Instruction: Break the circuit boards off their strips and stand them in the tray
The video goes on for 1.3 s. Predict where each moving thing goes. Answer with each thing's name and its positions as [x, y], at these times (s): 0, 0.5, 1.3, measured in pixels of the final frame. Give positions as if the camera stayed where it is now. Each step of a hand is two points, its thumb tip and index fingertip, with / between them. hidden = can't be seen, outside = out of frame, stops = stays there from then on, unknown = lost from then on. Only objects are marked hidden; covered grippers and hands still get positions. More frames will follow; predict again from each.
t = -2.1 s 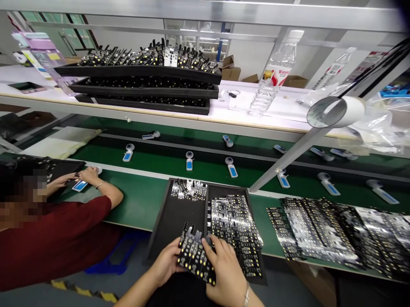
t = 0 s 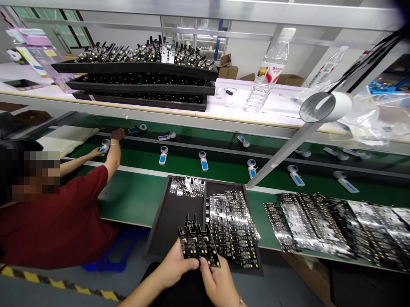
black circuit board strip: [198, 243] [193, 243] [180, 186]
left hand: [198, 264]/[197, 237] [194, 258]/[193, 238] [175, 192]/[171, 188]
right hand: [204, 261]/[199, 269] [196, 263]/[194, 265] [182, 194]/[181, 204]

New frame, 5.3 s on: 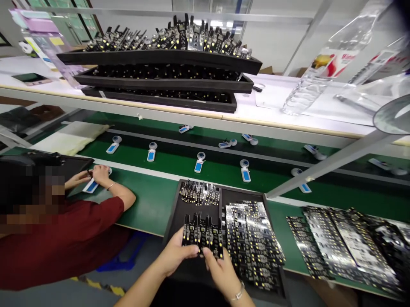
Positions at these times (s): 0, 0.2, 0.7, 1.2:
black circuit board strip: [202, 235] [200, 233] [202, 208] [202, 196]
left hand: [199, 249]/[198, 231] [201, 243]/[199, 232] [198, 217]/[193, 212] [206, 200]/[200, 201]
right hand: [207, 250]/[205, 256] [206, 244]/[204, 252] [209, 214]/[208, 225] [226, 232]/[229, 231]

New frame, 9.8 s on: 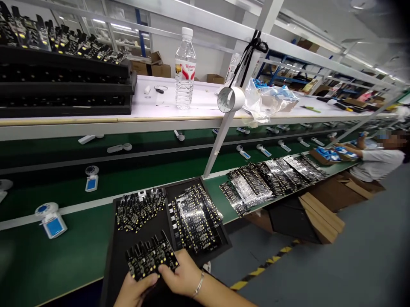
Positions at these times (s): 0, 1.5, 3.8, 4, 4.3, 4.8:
black circuit board strip: [151, 257] [141, 218] hidden hidden hidden hidden
black circuit board strip: hidden [193, 222] [157, 258] [157, 255] [149, 251] [140, 257]
left hand: [156, 273]/[156, 257] [144, 239]/[139, 234] [144, 273]/[146, 252] [145, 277]/[143, 252] [149, 269]/[142, 249] [141, 271]/[139, 256]
right hand: [162, 269]/[170, 278] [190, 231]/[200, 212] [156, 282]/[156, 277] [161, 267]/[161, 271] unknown

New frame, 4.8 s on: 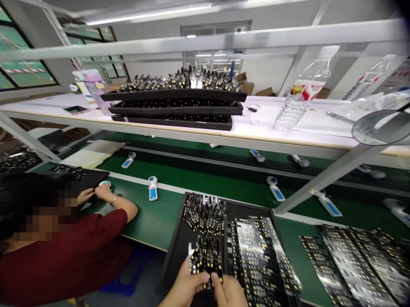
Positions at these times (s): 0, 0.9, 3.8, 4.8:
black circuit board strip: [206, 258] [204, 224] hidden hidden
black circuit board strip: hidden [252, 255] [224, 283] [209, 254]
left hand: [210, 276]/[205, 257] [191, 227]/[187, 216] [215, 301]/[212, 263] [212, 266]/[205, 253]

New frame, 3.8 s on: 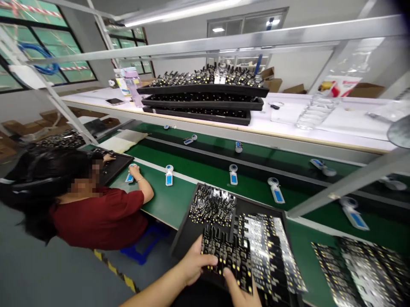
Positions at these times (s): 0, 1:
black circuit board strip: [226, 255] [215, 235]
left hand: [217, 265]/[217, 239] [216, 245]/[211, 234]

